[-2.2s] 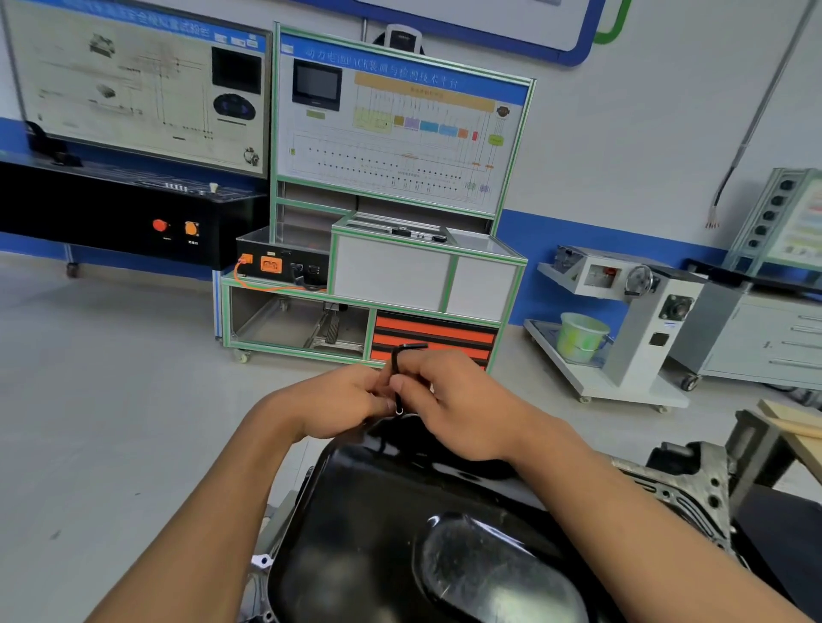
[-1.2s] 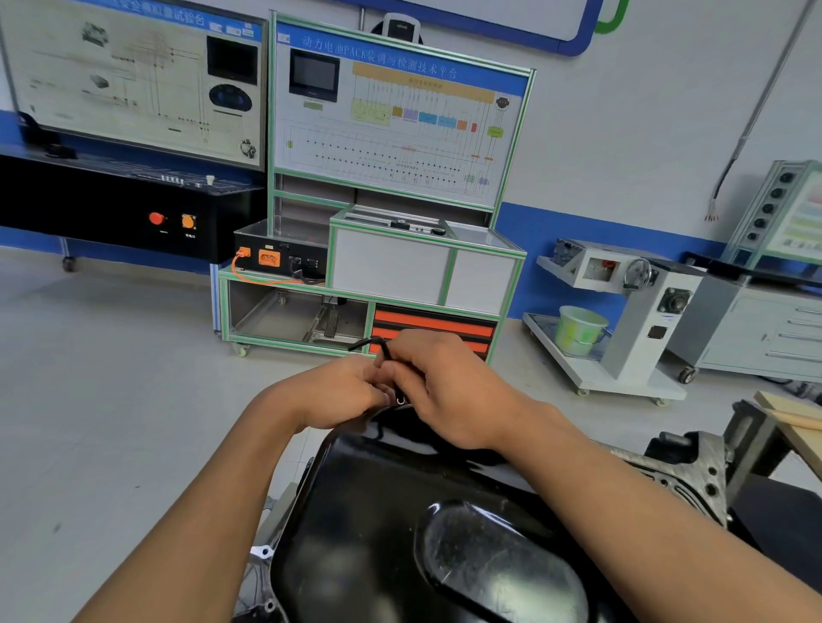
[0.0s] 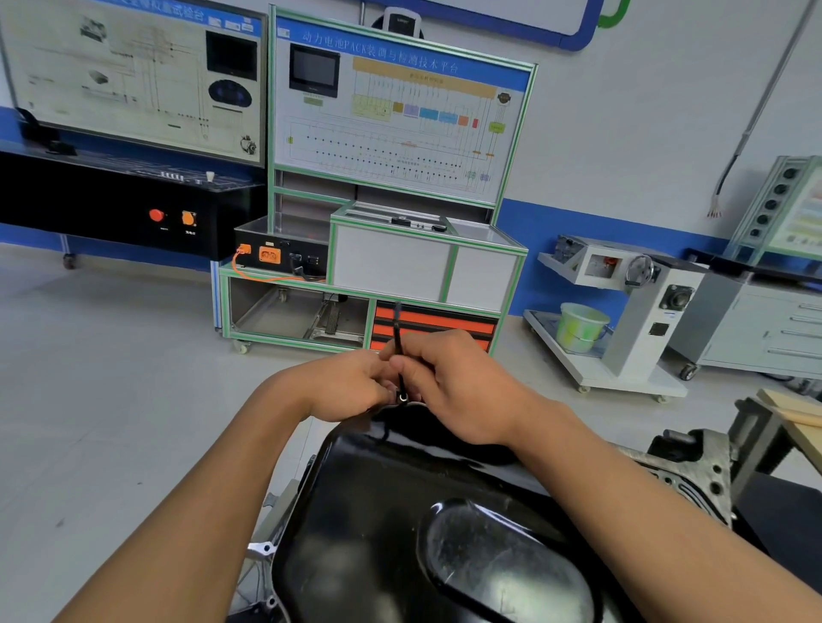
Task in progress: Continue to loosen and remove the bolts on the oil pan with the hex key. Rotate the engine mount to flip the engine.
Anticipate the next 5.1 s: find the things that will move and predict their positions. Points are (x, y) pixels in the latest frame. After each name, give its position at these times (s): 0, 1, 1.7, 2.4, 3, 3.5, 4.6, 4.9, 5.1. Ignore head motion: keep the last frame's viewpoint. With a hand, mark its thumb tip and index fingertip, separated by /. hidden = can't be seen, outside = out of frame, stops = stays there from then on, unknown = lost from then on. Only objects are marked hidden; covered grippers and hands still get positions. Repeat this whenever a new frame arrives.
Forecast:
black L-shaped hex key: (398, 349) outside hidden hidden outside hidden outside stops
small silver bolt: (403, 397) (713, 394) outside outside stops
engine with black oil pan: (462, 529) (462, 529) (462, 529) (462, 529) (462, 529) (462, 529) (462, 529) (430, 514) (417, 518)
left hand: (391, 395)/(400, 406) (701, 387)/(710, 387) unknown
right hand: (394, 358)/(397, 376) outside unknown

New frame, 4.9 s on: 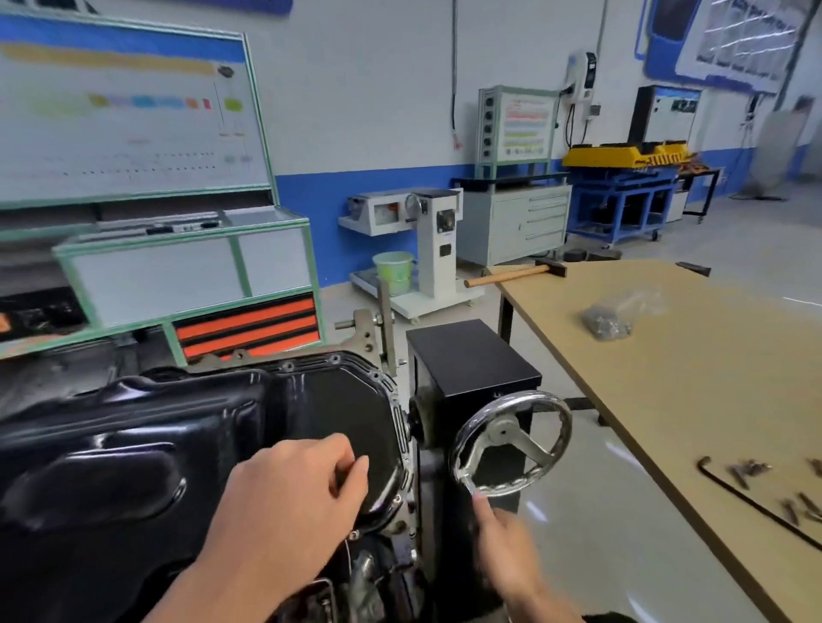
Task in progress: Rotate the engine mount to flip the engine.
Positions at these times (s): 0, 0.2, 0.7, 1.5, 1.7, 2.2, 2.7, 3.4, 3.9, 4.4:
engine with black oil pan: (193, 488) (184, 498) (188, 491) (200, 490) (202, 486) (206, 485) (226, 467) (227, 452) (221, 471) (212, 471)
left hand: (372, 465)/(341, 488) (375, 474)/(342, 493) (366, 439)/(337, 463) (346, 338)/(332, 363) (350, 338)/(334, 361) (272, 385)/(261, 391) (265, 332)/(262, 344) (267, 311)/(265, 321) (277, 346)/(275, 344) (274, 346)/(275, 348)
right hand: (474, 484)/(477, 533) (547, 417)/(540, 443) (500, 514)/(504, 536) (560, 416)/(555, 429) (478, 491)/(481, 525) (549, 422)/(540, 440) (580, 437)/(578, 457) (571, 468)/(585, 495) (535, 477)/(554, 506) (511, 523)/(524, 548)

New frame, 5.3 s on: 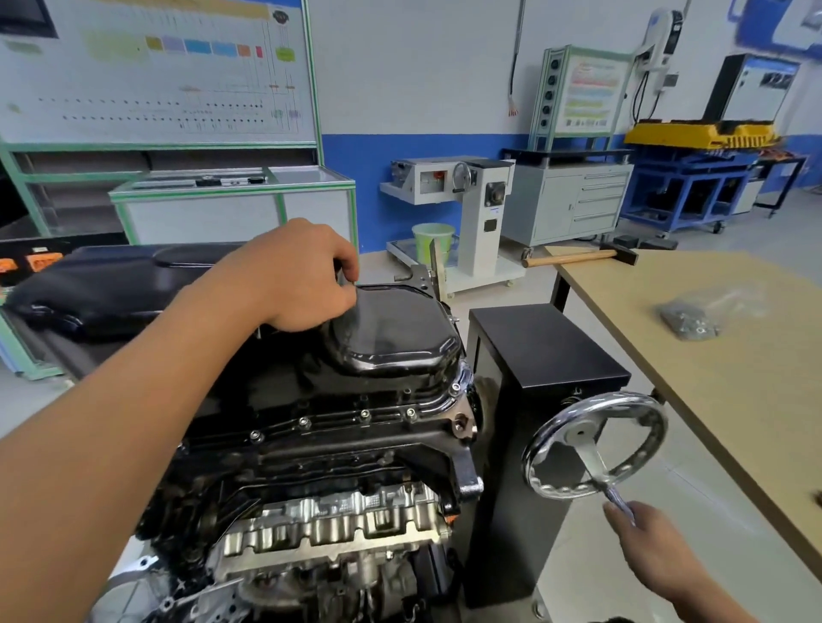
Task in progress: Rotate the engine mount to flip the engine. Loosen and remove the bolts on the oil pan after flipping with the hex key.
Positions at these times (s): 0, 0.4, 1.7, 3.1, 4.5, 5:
chrome handwheel with crank handle: (595, 444) (595, 445) hidden (579, 481) hidden hidden
engine with black oil pan: (276, 417) (272, 423) hidden hidden (209, 610) (209, 610)
left hand: (351, 285)/(360, 284) (359, 302)/(353, 271) unknown
right hand: (609, 507)/(626, 542) (561, 514)/(568, 546) unknown

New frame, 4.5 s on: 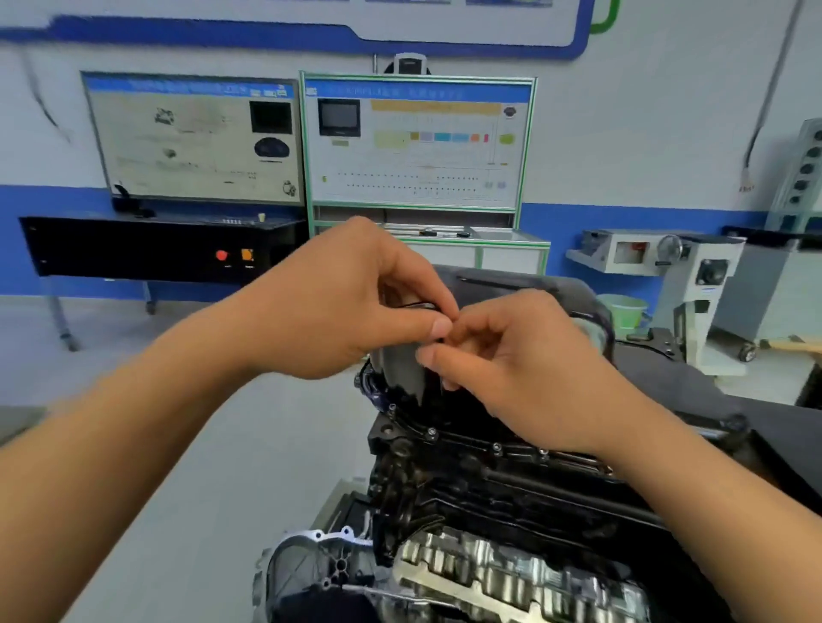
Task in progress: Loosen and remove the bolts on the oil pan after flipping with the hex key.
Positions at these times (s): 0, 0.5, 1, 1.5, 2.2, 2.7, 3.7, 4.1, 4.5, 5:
black L-shaped hex key: (430, 311) (395, 349) (400, 375) (389, 381) (378, 365) (367, 358) (378, 367) (387, 371) (388, 370) (391, 362)
left hand: (454, 328)/(467, 328) (388, 378)/(400, 375) (392, 387)/(394, 389) (393, 395)/(395, 386) (397, 379)/(389, 376) (382, 385)/(394, 376) (381, 380)/(397, 380) (393, 387)/(389, 385) (386, 387)/(394, 383) (386, 380)/(399, 375)
right hand: (420, 346)/(448, 382) (379, 337)/(404, 363) (389, 355)/(395, 369) (381, 370)/(390, 379) (354, 352)/(385, 347) (370, 371)/(356, 360) (378, 369)/(376, 390) (371, 367)/(379, 388) (375, 368)/(381, 389) (385, 364)/(385, 394)

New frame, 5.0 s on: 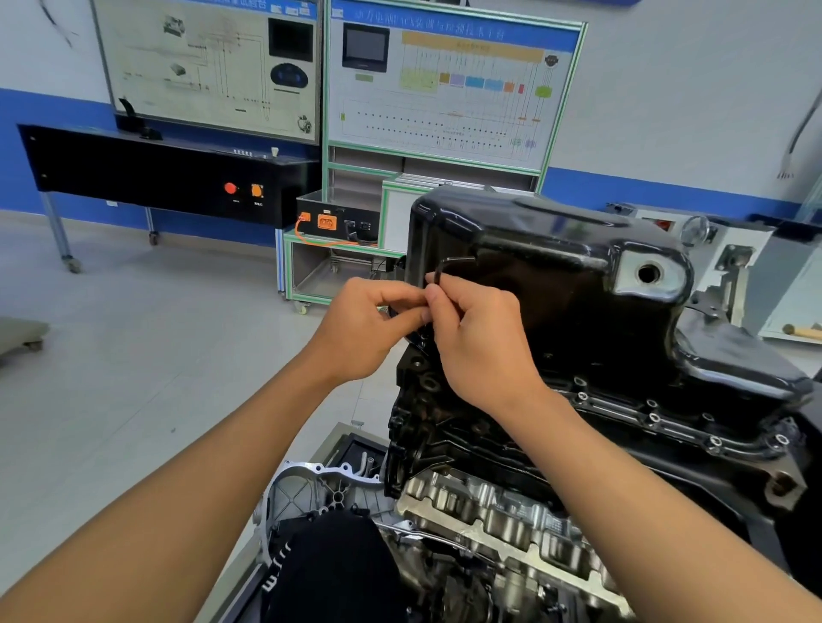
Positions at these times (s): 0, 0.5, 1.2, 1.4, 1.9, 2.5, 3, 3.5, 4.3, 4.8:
left hand: (426, 308)/(440, 304) (425, 309)/(439, 303) (427, 309)/(438, 309) (428, 312)/(423, 314) (424, 308)/(440, 297) (426, 306)/(432, 304) (427, 307)/(431, 305) (426, 308)/(432, 308) (433, 338)/(430, 323) (423, 337)/(426, 329)

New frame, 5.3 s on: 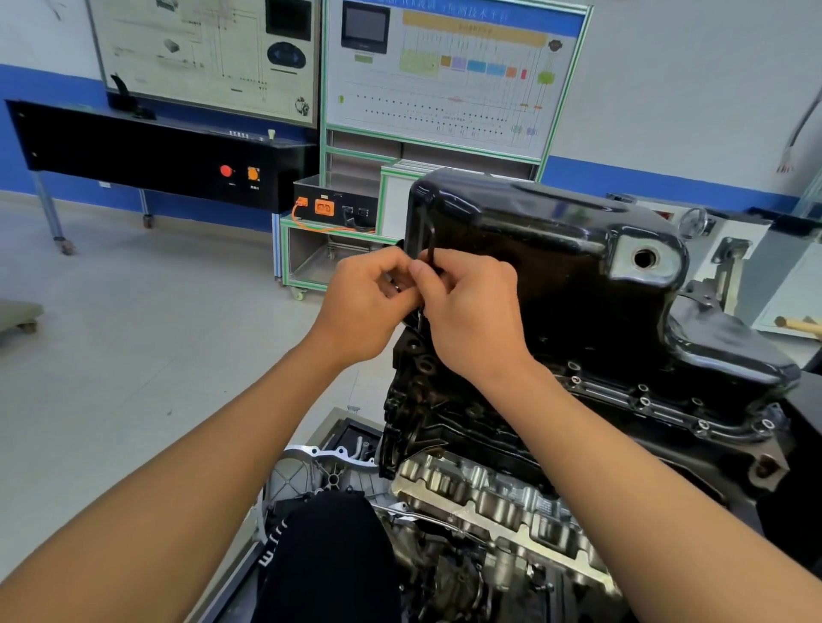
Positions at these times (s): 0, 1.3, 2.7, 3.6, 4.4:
black L-shaped hex key: (430, 263) (404, 251) (440, 264) (740, 195) hidden
small silver bolt: hidden hidden (422, 318) (596, 250) outside
left hand: (422, 284)/(422, 283) (421, 289)/(422, 281) (428, 291)/(425, 283) (587, 245)/(601, 215) outside
right hand: (418, 256)/(414, 295) (411, 256)/(410, 289) (422, 255)/(411, 278) (777, 157)/(728, 188) unknown

